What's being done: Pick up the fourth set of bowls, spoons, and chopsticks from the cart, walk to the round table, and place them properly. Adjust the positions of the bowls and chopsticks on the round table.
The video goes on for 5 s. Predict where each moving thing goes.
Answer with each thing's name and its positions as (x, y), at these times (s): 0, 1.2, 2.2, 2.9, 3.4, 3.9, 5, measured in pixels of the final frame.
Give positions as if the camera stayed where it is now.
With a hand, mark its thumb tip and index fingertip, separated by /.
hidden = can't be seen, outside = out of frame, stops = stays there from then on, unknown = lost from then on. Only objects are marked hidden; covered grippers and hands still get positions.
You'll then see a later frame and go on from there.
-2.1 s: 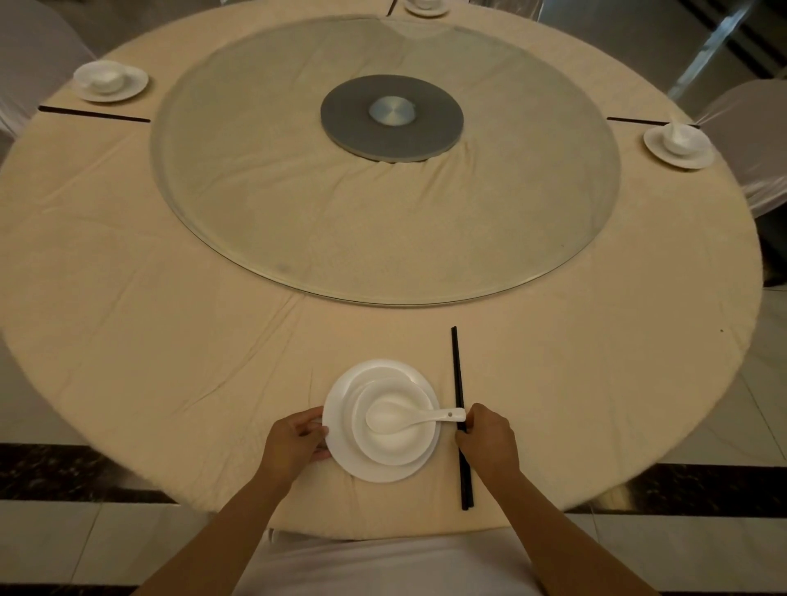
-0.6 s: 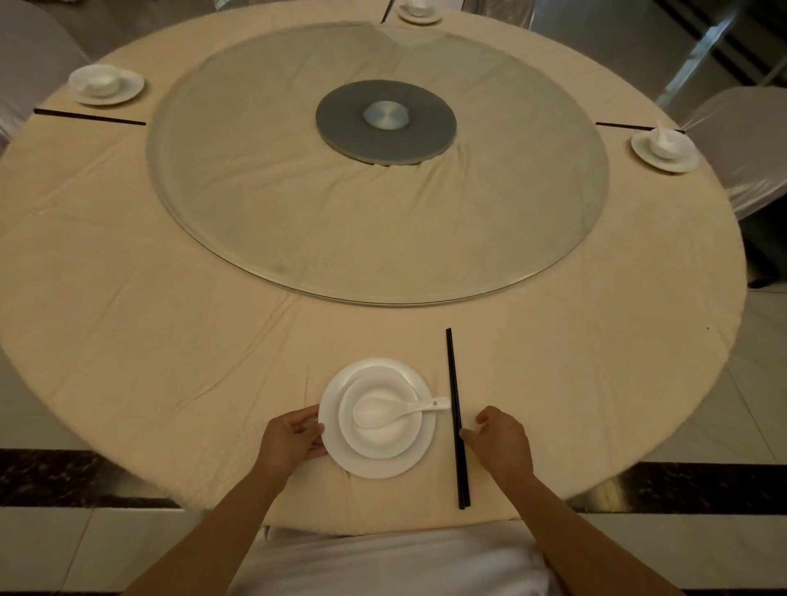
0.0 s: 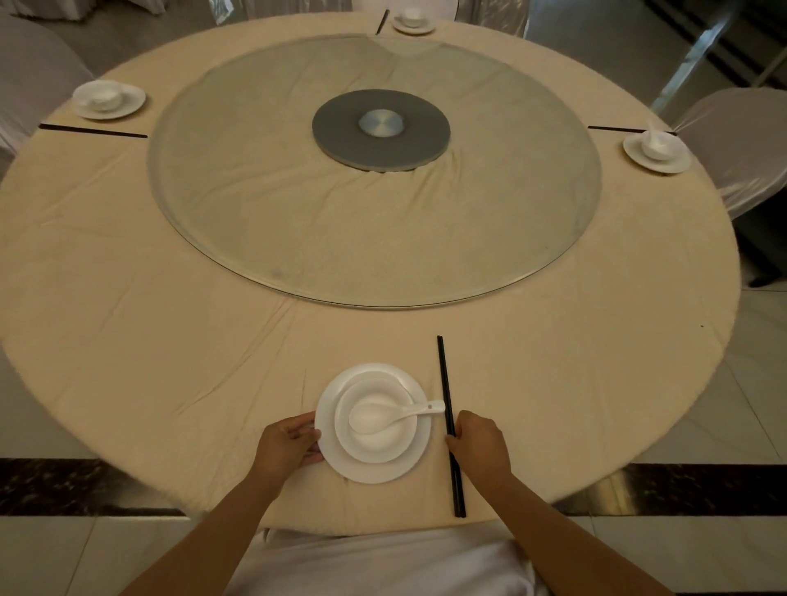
pair of black chopsticks: (450, 426) (447, 407) stops
pair of black chopsticks: (630, 130) (630, 130) (630, 130) (630, 130) (630, 130) (630, 130) (654, 127)
left hand: (315, 434)/(318, 414) (511, 303)/(508, 291) outside outside (758, 77)/(744, 74) (686, 146)/(672, 157) (684, 176)/(670, 174)
right hand: (451, 433)/(460, 439) (625, 348)/(620, 346) outside outside (767, 47)/(753, 44) (674, 101)/(661, 101) (655, 132)/(658, 128)

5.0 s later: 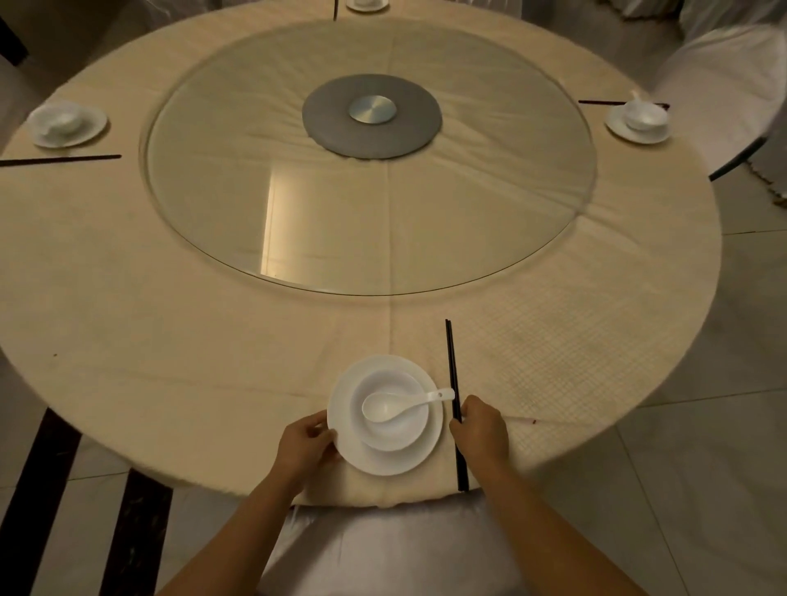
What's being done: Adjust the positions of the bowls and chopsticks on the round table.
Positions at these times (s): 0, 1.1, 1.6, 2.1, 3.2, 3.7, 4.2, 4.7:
left hand: (330, 435)/(339, 414) (382, 349)/(380, 332) (745, 299)/(736, 268) outside outside (747, 10)/(736, 6) (661, 98)/(647, 100) (657, 148)/(637, 152)
right hand: (457, 417)/(462, 419) (517, 390)/(523, 381) outside outside outside outside (643, 72)/(629, 74) (633, 107)/(635, 99)

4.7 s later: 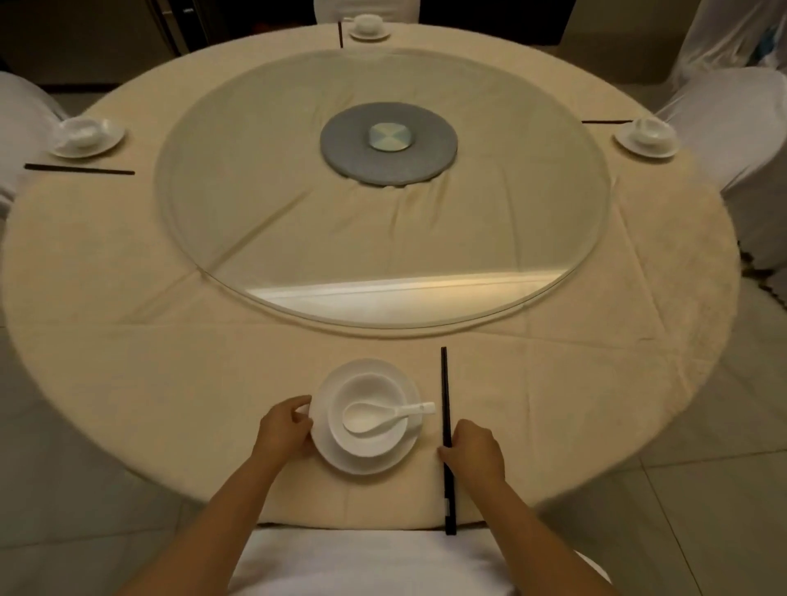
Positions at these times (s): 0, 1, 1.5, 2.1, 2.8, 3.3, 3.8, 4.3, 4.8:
white plate with bowl and spoon: (365, 417) (371, 437) (380, 432) stops
left hand: (304, 424)/(312, 401) (309, 443)/(318, 415) (400, 354)/(404, 318) outside outside outside outside outside outside/(784, 15)
right hand: (444, 445)/(454, 446) (445, 444)/(455, 445) (525, 388)/(529, 382) outside outside outside outside outside (782, 5)/(764, 0)

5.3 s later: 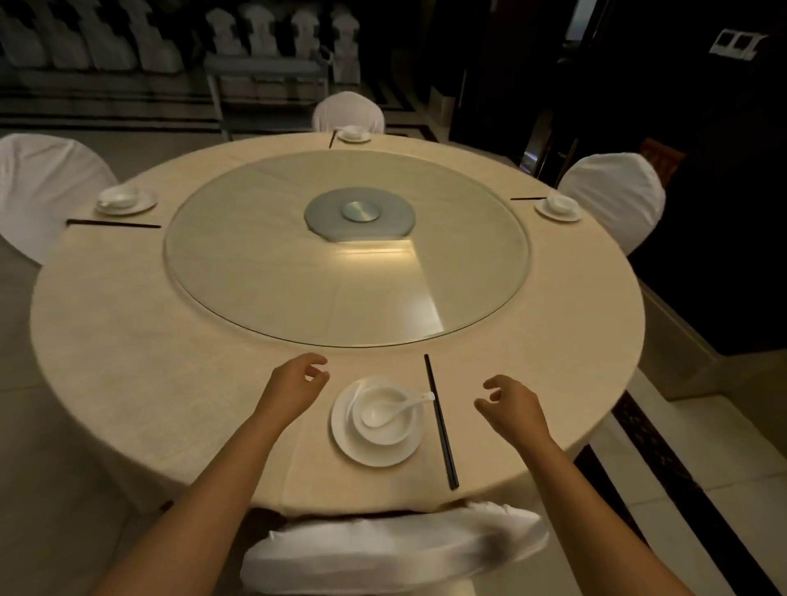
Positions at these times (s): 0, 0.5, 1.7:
white plate with bowl and spoon: (378, 420) (378, 420) (380, 436)
left hand: (325, 373)/(325, 362) (329, 418)/(317, 409) (334, 451)/(331, 433)
right hand: (478, 399)/(485, 385) (441, 415)/(451, 410) (445, 435)/(444, 435)

